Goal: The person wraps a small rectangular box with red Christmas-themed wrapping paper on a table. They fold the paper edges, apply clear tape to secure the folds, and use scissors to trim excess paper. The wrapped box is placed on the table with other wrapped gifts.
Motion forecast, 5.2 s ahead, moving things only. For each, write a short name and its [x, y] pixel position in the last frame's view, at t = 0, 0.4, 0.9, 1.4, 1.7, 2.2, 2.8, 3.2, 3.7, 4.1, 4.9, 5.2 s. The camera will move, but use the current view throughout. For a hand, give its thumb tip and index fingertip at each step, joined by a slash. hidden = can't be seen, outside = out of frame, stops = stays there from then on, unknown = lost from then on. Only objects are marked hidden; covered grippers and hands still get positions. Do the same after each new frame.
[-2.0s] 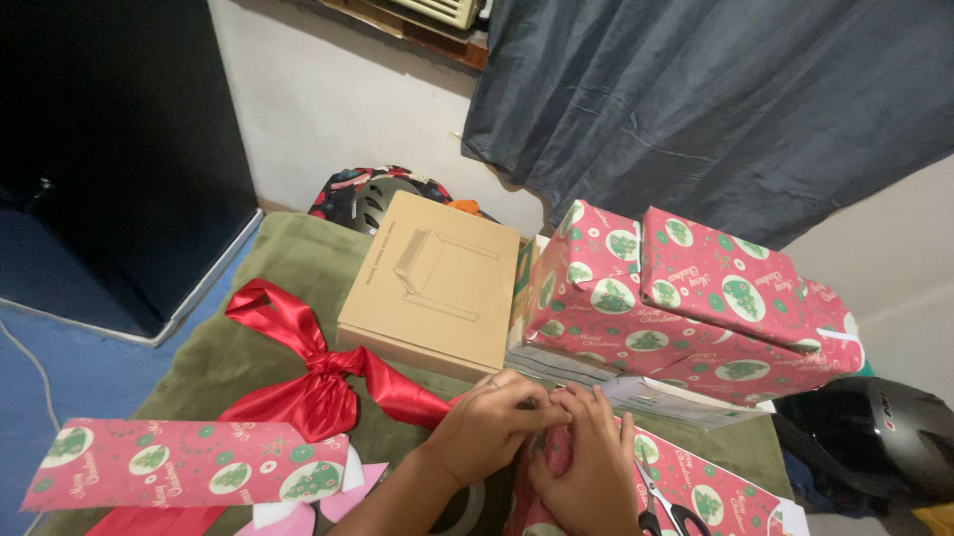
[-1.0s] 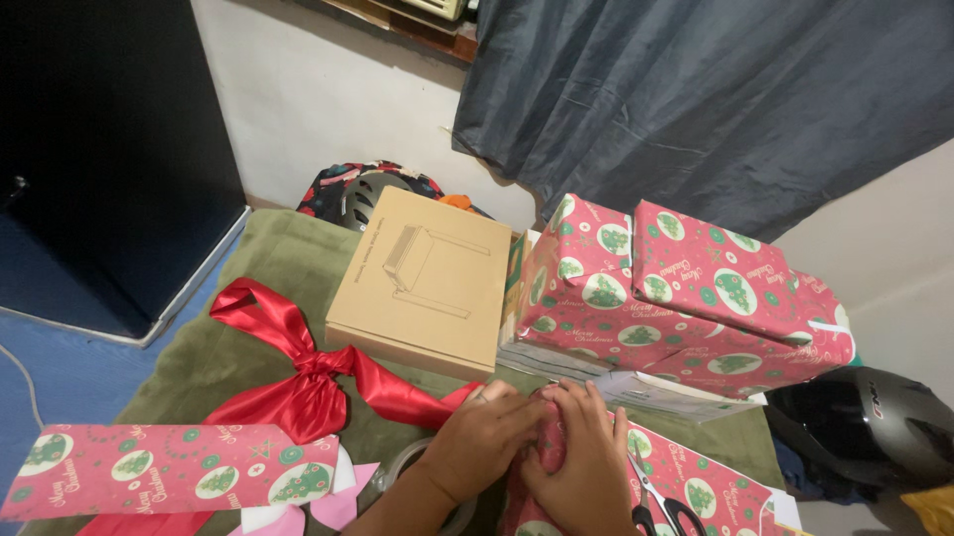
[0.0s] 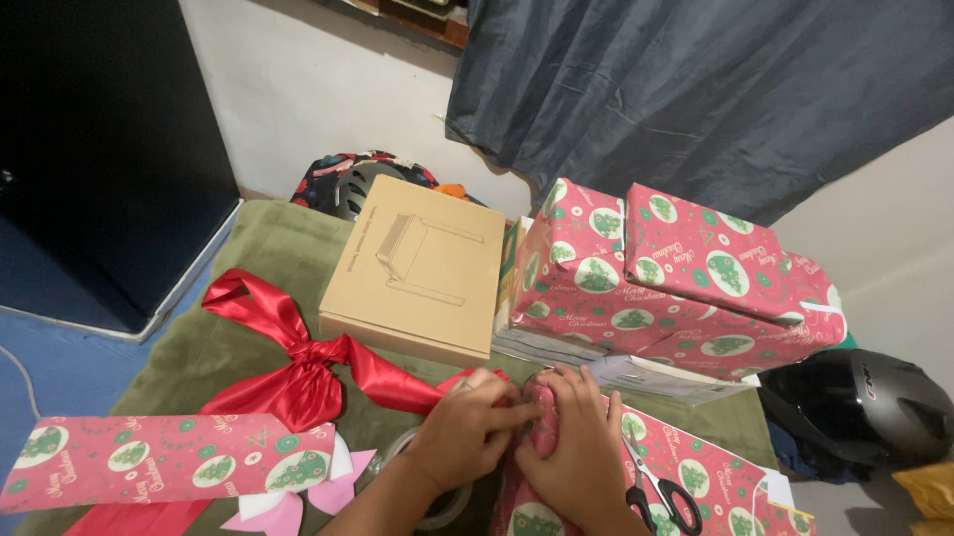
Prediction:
flat box in red Christmas wrapping paper: [608, 479] [610, 480] [612, 481] [610, 482] [614, 486] [609, 496] [624, 520] [637, 531] [631, 521] [628, 523] stops
black-handled scissors: [651, 484] [651, 484] [651, 484] [651, 484] [651, 484] [651, 484] [651, 484] [651, 484] [651, 484] [651, 484] [648, 511] [688, 528]
roll of clear tape: [417, 476] [417, 476] [417, 476] [417, 476] [417, 476] [417, 476] [417, 476] [417, 476] [417, 476] [417, 476] [421, 480] [443, 471]
left hand: [509, 431]/[540, 412] [524, 436]/[535, 416] [509, 425]/[531, 416] [505, 454]/[527, 410] [507, 455]/[529, 407] [521, 470]/[553, 409] [517, 472]/[552, 416] [529, 489]/[554, 417] [527, 427]/[517, 411] [527, 420]/[503, 393] outside/[439, 506] [451, 519]/[459, 487]
right hand: [524, 443]/[543, 378] [521, 436]/[543, 378] [524, 434]/[544, 378] [521, 442]/[541, 381] [522, 443]/[542, 379] [543, 431]/[552, 375] [518, 468]/[557, 371] [536, 510]/[568, 397] [526, 505]/[560, 395] [529, 510]/[558, 402] [636, 502]/[642, 480] [552, 509]/[555, 456]

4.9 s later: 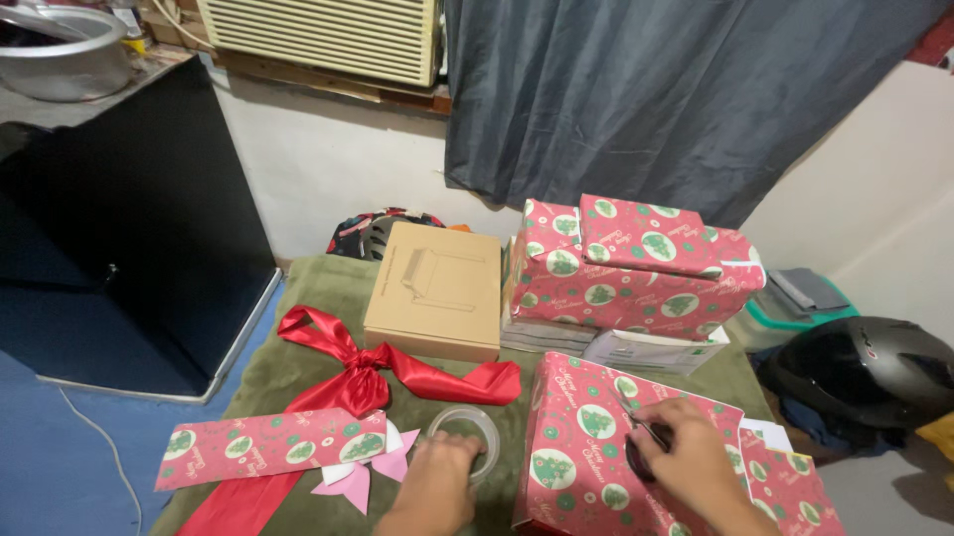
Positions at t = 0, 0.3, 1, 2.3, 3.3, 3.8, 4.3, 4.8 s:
black-handled scissors: [642, 433] [666, 431] [666, 431] [650, 430] [616, 428] [584, 420] [618, 414] [595, 416]
roll of clear tape: [462, 441] [476, 423] [524, 409] [511, 432] [510, 433] [509, 442] [485, 459] [474, 453]
left hand: [462, 486]/[479, 457] [487, 454]/[490, 432] [529, 411]/[512, 375] [537, 417]/[539, 375] [536, 420]/[538, 373] [538, 440]/[548, 386] [495, 426]/[513, 396] [523, 417]/[522, 406]
right hand: [635, 432]/[639, 416] [562, 436]/[561, 400] [554, 389]/[553, 385] [652, 455]/[670, 458] [610, 456]/[609, 430] [596, 437]/[584, 425] [650, 430]/[640, 396] [568, 423]/[576, 410]

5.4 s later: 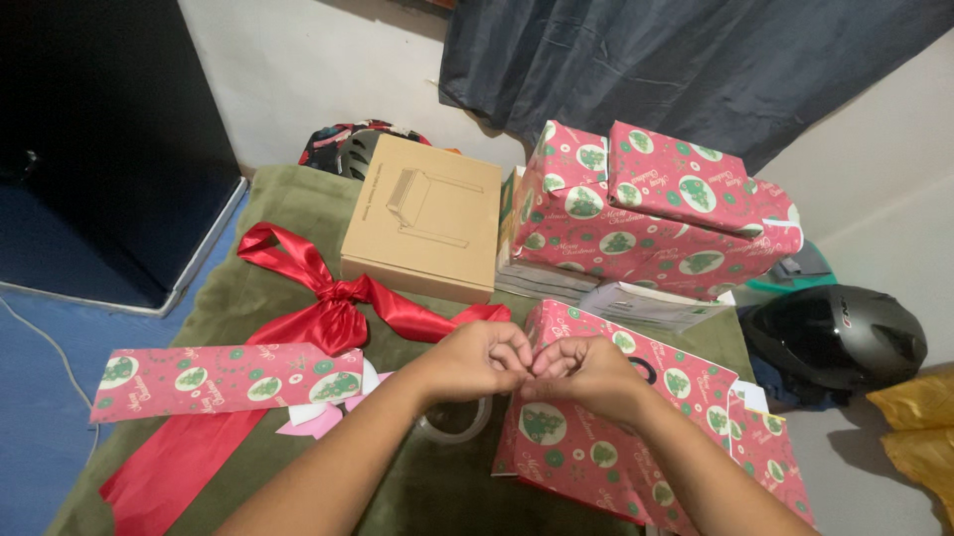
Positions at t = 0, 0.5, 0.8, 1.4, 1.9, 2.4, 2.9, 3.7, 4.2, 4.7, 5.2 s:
roll of clear tape: [453, 409] [453, 409] [453, 409] [453, 409] [453, 409] [453, 409] [453, 409] [453, 409] [461, 386] [529, 350] [526, 346]
left hand: [520, 384]/[523, 367] [522, 383]/[522, 357] [513, 386]/[522, 358] [520, 385]/[514, 365] [520, 385]/[512, 373] [519, 394]/[501, 376] [515, 398]/[519, 375] [518, 402]/[516, 370] [452, 407]/[477, 361] [519, 380]/[511, 326] [523, 375]/[512, 325]
right hand: [531, 391]/[537, 375] [541, 384]/[536, 372] [552, 385]/[542, 373] [548, 369]/[549, 343] [538, 374]/[563, 343] [532, 384]/[556, 360] [540, 374]/[560, 354] [559, 383]/[563, 358] [551, 378]/[547, 360] [535, 387]/[546, 313] [543, 368]/[550, 321]

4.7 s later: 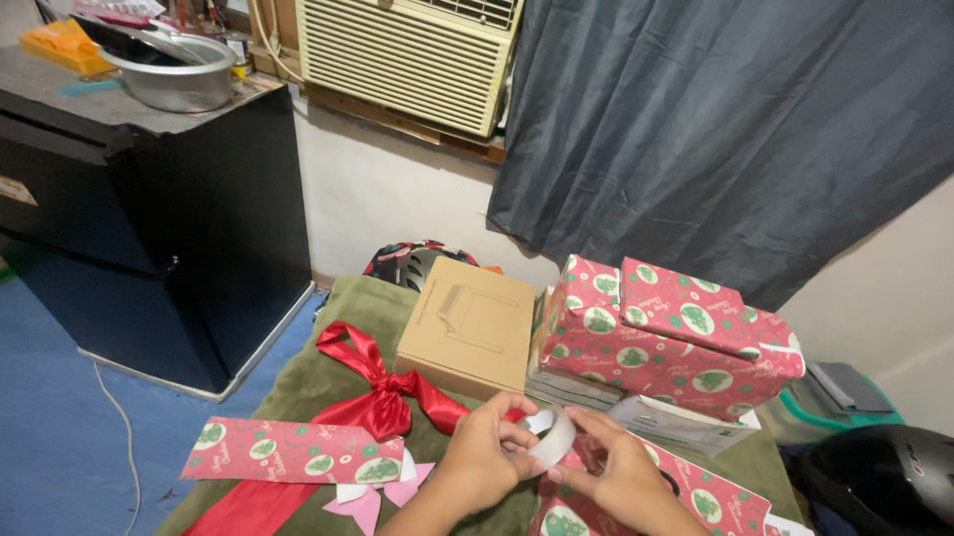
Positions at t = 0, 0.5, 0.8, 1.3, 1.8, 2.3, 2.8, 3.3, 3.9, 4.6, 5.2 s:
black-handled scissors: [666, 482] [666, 482] [666, 482] [666, 482] [666, 482] [666, 482] [666, 482] [609, 487] [566, 468] [635, 480] [636, 478]
roll of clear tape: [547, 438] [544, 434] [549, 441] [549, 435] [551, 440] [522, 498] [510, 491] [508, 487] [500, 483] [454, 455] [464, 466]
left hand: [537, 465]/[532, 415] [542, 461]/[533, 414] [540, 466]/[536, 422] [548, 460]/[541, 432] [544, 467]/[543, 443] [535, 482]/[530, 432] [531, 486]/[542, 452] [522, 486]/[532, 444] [520, 480]/[537, 434] [502, 479]/[520, 455] [513, 534]/[508, 515]
right hand: [553, 476]/[565, 408] [561, 458]/[567, 414] [566, 456]/[577, 411] [572, 444]/[572, 413] [585, 430]/[589, 436] [570, 449]/[576, 452] [619, 469]/[640, 462] [617, 513]/[629, 493] [574, 490]/[572, 482] [646, 499]/[649, 485] outside/[533, 533]

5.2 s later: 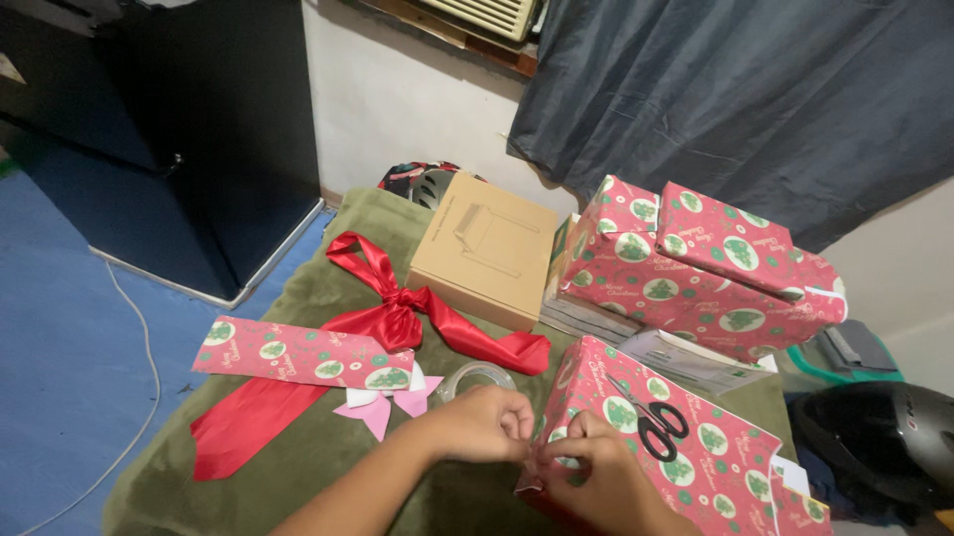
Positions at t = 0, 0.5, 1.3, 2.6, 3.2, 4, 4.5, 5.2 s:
left hand: [520, 458]/[515, 441] [538, 438]/[537, 419] [522, 438]/[526, 425] [529, 453]/[520, 445] [528, 459]/[530, 456] [532, 474]/[537, 433] [534, 483]/[531, 450] [530, 482]/[518, 436]
right hand: [545, 477]/[539, 459] [547, 453]/[550, 453] [543, 444]/[543, 439] [555, 469]/[577, 465] [537, 487]/[540, 459] [535, 484]/[545, 445] [534, 476]/[548, 447] [547, 494]/[549, 445]

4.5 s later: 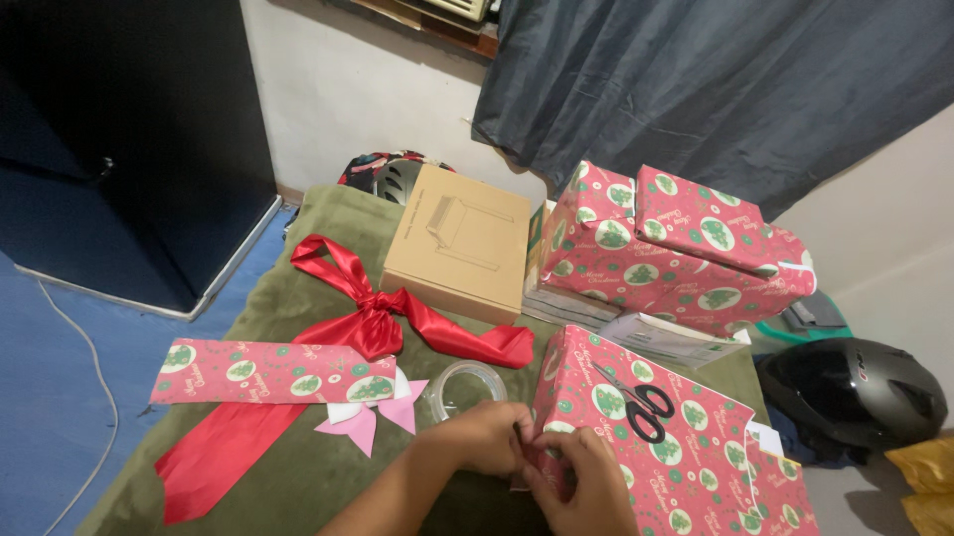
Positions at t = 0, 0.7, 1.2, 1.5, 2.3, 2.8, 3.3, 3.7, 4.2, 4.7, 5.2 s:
flat box in red Christmas wrapping paper: [625, 426] [625, 426] [625, 426] [625, 426] [625, 426] [625, 426] [621, 447] [601, 445] [584, 453] [564, 446] [605, 377]
black-handled scissors: [637, 402] [637, 402] [637, 402] [637, 402] [637, 402] [637, 402] [664, 413] [727, 473] [796, 474] stops
left hand: [529, 479]/[523, 445] [524, 479]/[509, 433] [504, 479]/[511, 475] [510, 483]/[523, 476] [488, 492]/[500, 456] [510, 495]/[521, 455] [602, 401]/[607, 359] [639, 404]/[633, 346] [636, 404]/[605, 365] [638, 399]/[602, 361] [576, 405]/[589, 323]
right hand: [529, 473]/[541, 443] [542, 490]/[541, 440] [535, 480]/[541, 449] [532, 471]/[544, 454] [564, 465]/[552, 451] [566, 465]/[563, 451] [638, 438]/[663, 404] [679, 476]/[702, 470] [673, 530]/outside [632, 521]/outside [698, 447]/[713, 423]

